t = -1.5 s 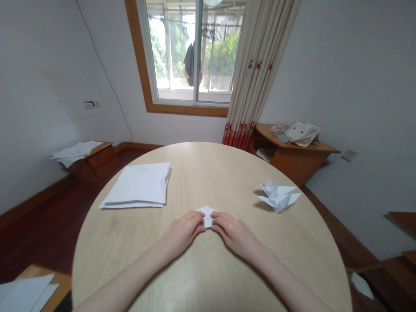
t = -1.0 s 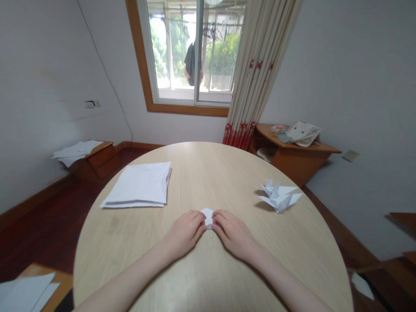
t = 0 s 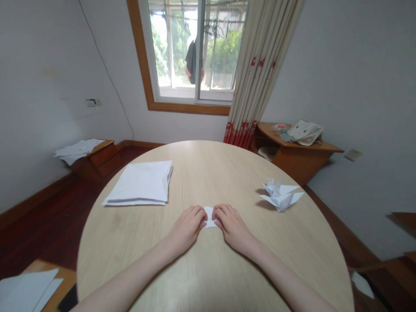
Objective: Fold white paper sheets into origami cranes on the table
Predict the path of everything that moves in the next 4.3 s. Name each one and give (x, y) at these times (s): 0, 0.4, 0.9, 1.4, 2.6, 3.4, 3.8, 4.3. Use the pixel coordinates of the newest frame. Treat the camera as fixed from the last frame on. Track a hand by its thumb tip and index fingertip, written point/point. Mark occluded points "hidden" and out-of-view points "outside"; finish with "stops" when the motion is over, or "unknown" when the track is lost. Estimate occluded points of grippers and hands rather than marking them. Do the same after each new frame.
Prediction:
white paper being folded: (209, 217) (210, 217) (212, 217) (211, 217) (208, 227) (206, 221) stops
left hand: (204, 221)/(206, 223) (202, 222)/(206, 223) (201, 222)/(209, 223) (208, 230)/(212, 222) (211, 232)/(204, 215) (200, 220)/(205, 217) (198, 219)/(206, 221) (204, 222)/(210, 221)
right hand: (218, 220)/(213, 221) (222, 220)/(217, 218) (219, 220)/(212, 213) (218, 222)/(207, 211) (221, 230)/(210, 233) (220, 238)/(210, 242) (219, 235)/(208, 239) (218, 229)/(212, 230)

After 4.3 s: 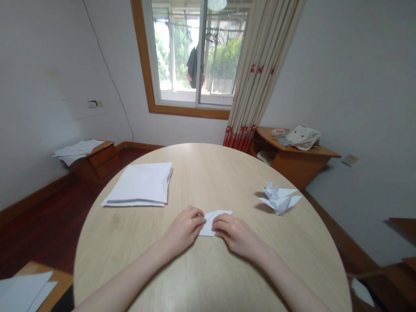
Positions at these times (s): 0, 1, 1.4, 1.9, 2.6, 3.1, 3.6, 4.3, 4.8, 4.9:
left hand: (203, 224)/(209, 223) (206, 231)/(207, 229) (205, 228)/(207, 232) (203, 227)/(206, 226) (204, 232)/(206, 224) (203, 233)/(207, 226) (203, 233)/(210, 227) (203, 231)/(210, 231) (204, 227)/(210, 230) (204, 226)/(209, 229)
right hand: (217, 231)/(210, 233) (214, 223)/(213, 229) (215, 223)/(214, 230) (213, 223)/(213, 228) (214, 225)/(215, 225) (220, 224)/(217, 222) (218, 224)/(207, 227) (213, 231)/(204, 230) (213, 225)/(207, 229) (213, 225)/(208, 229)

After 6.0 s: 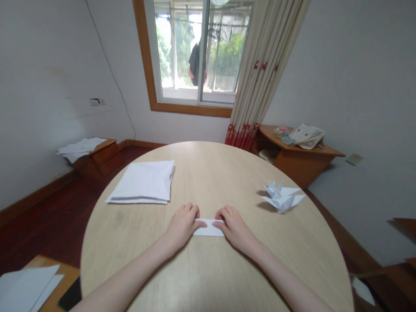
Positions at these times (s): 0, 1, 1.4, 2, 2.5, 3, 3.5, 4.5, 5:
white paper being folded: (209, 227) (210, 219) (211, 218) (211, 221) stops
left hand: (204, 223)/(198, 220) (207, 218)/(205, 219) (202, 220)/(209, 217) (207, 227)/(208, 226) (208, 226)/(209, 225) (208, 224)/(210, 222) (208, 221)/(211, 224) (203, 225)/(207, 219) (204, 223)/(209, 219)
right hand: (216, 221)/(217, 222) (216, 219)/(216, 223) (217, 220)/(214, 225) (214, 227)/(215, 231) (214, 225)/(214, 230) (214, 223)/(214, 229) (216, 220)/(214, 226) (217, 219)/(211, 220) (216, 223)/(207, 217)

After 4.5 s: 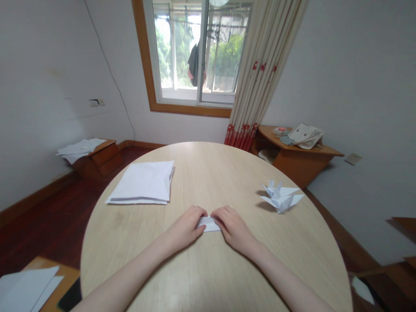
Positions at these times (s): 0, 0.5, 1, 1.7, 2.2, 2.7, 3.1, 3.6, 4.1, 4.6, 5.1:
white paper being folded: (210, 224) (209, 223) (208, 222) (210, 220) (209, 224) (209, 232) stops
left hand: (202, 225)/(207, 219) (204, 223)/(209, 219) (204, 226)/(208, 212) (206, 221)/(208, 208) (200, 213)/(201, 204) (203, 218)/(204, 221) (200, 225)/(208, 225) (203, 234)/(209, 226) (206, 222)/(207, 220) (202, 222)/(209, 203) (200, 221)/(207, 205)
right hand: (216, 219)/(211, 220) (216, 223)/(206, 217) (214, 225)/(206, 211) (215, 224)/(209, 209) (215, 227)/(208, 216) (215, 231)/(207, 229) (217, 227)/(208, 227) (217, 229)/(209, 227) (214, 225)/(210, 226) (212, 222)/(210, 222) (213, 221)/(210, 206)

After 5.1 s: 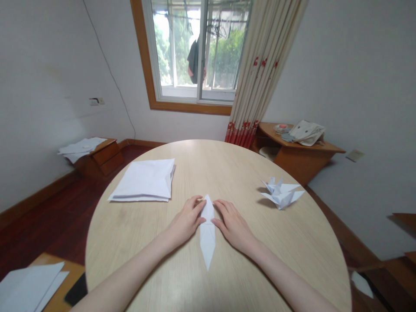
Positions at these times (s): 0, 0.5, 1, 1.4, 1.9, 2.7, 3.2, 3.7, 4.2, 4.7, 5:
white paper being folded: (207, 229) (208, 230) (208, 230) (208, 228) (210, 228) (212, 220) (211, 223) (211, 221) (203, 221) (201, 220) (199, 215)
left hand: (201, 218)/(208, 202) (205, 218)/(209, 208) (208, 221)/(209, 209) (207, 218)/(208, 208) (208, 219)/(209, 210) (206, 214)/(210, 214) (207, 215)/(209, 202) (207, 216)/(209, 210) (205, 207)/(207, 208) (201, 207)/(202, 209) (200, 203)/(201, 210)
right hand: (214, 218)/(211, 203) (213, 220)/(207, 206) (213, 219)/(207, 206) (216, 214)/(216, 216) (219, 211)/(216, 219) (217, 216)/(209, 212) (216, 216)/(210, 213) (215, 217)/(209, 214) (214, 218)/(205, 211) (214, 218)/(204, 210) (214, 219)/(203, 206)

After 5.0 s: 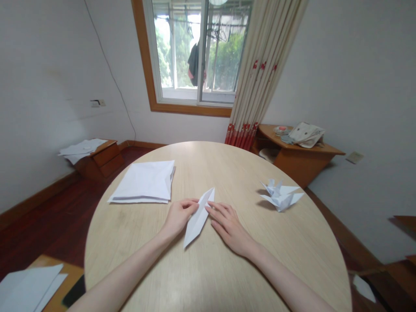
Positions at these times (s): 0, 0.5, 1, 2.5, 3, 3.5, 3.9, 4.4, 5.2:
white paper being folded: (199, 217) (207, 222) (199, 226) (208, 218) (209, 213) stops
left hand: (199, 205)/(201, 211) (199, 215)/(200, 206) (195, 213)/(194, 205) (201, 224)/(206, 220) (205, 218)/(206, 210) (204, 221)/(206, 204) (204, 220)/(207, 203) (205, 220)/(209, 210) (210, 220)/(208, 211)
right hand: (213, 221)/(203, 208) (214, 221)/(203, 210) (214, 224)/(200, 212) (214, 226)/(207, 221) (217, 219)/(214, 215) (215, 220)/(212, 203) (214, 221)/(208, 205) (214, 220)/(207, 207) (217, 214)/(215, 212)

